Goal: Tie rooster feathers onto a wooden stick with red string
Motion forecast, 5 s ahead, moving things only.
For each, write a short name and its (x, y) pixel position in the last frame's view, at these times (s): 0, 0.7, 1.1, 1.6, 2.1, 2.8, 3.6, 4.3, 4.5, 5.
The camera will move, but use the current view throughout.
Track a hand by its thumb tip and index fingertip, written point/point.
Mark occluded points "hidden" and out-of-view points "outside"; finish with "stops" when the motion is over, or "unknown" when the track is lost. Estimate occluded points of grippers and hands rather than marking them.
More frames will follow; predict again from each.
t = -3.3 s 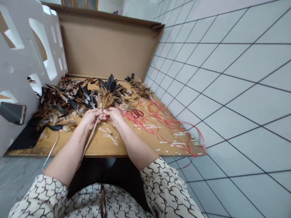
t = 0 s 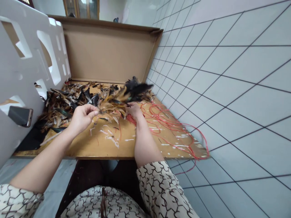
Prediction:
wooden stick with tied feathers: (103, 109) (103, 108) (102, 109) (110, 95) (110, 91) (112, 88) (116, 92) (116, 94) stops
long red string: (156, 120) (155, 120) (153, 120) (154, 116) (153, 112) stops
brown feather tuft: hidden hidden hidden hidden (129, 105) (130, 106) (115, 86) (117, 89) stops
left hand: (99, 113)/(97, 112) (101, 112)/(100, 111) (101, 112)/(100, 113) (112, 97)/(109, 100) (111, 92)/(109, 94) (114, 90)/(111, 91) (115, 97)/(113, 96) (117, 96)/(116, 96) (117, 96)/(116, 96) (119, 95)/(117, 98)
right hand: (121, 106)/(122, 109) (103, 111)/(103, 116) (102, 114)/(101, 116) (111, 100)/(109, 102) (130, 103)/(132, 108) (129, 110)/(130, 112) (117, 89)/(118, 93) (116, 96)/(118, 98) stops

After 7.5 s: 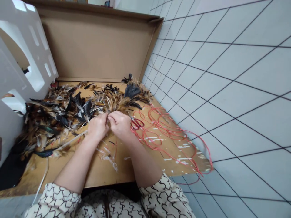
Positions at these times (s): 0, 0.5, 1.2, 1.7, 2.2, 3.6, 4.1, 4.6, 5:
wooden stick with tied feathers: (110, 113) (116, 115) (116, 118) (109, 114) (109, 107) (103, 107) (101, 107) stops
left hand: (105, 119)/(108, 118) (111, 123)/(115, 116) (110, 123)/(114, 120) (109, 118)/(105, 117) (109, 115)/(106, 115) (105, 112)/(102, 114) (103, 111)/(101, 113) stops
right hand: (109, 117)/(107, 121) (115, 112)/(112, 115) (128, 105)/(126, 107) (131, 113)/(131, 114) (108, 115)/(107, 117) (117, 111)/(118, 114) (127, 112)/(125, 113) (126, 115)/(124, 115) (120, 109)/(119, 110)

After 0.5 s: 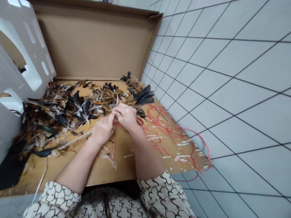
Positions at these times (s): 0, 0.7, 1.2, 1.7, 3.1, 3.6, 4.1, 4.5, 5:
wooden stick with tied feathers: (115, 113) (115, 117) (107, 113) (107, 106) (102, 105) (100, 105) (98, 106) (98, 105) (103, 109)
pale brown feather tuft: hidden hidden hidden hidden hidden hidden hidden (121, 101) (106, 104)
left hand: (110, 121)/(113, 114) (109, 122)/(113, 119) (107, 117)/(103, 116) (107, 113)/(104, 114) (103, 110)/(101, 113) (101, 109)/(99, 112) (100, 109)/(98, 111) (100, 109)/(99, 110) (104, 111)/(102, 112)
right hand: (114, 110)/(111, 114) (127, 103)/(125, 105) (130, 111)/(129, 112) (106, 114)/(105, 116) (116, 110)/(117, 113) (126, 110)/(124, 111) (125, 113)/(123, 114) (118, 107)/(117, 108) (104, 116)/(103, 117)

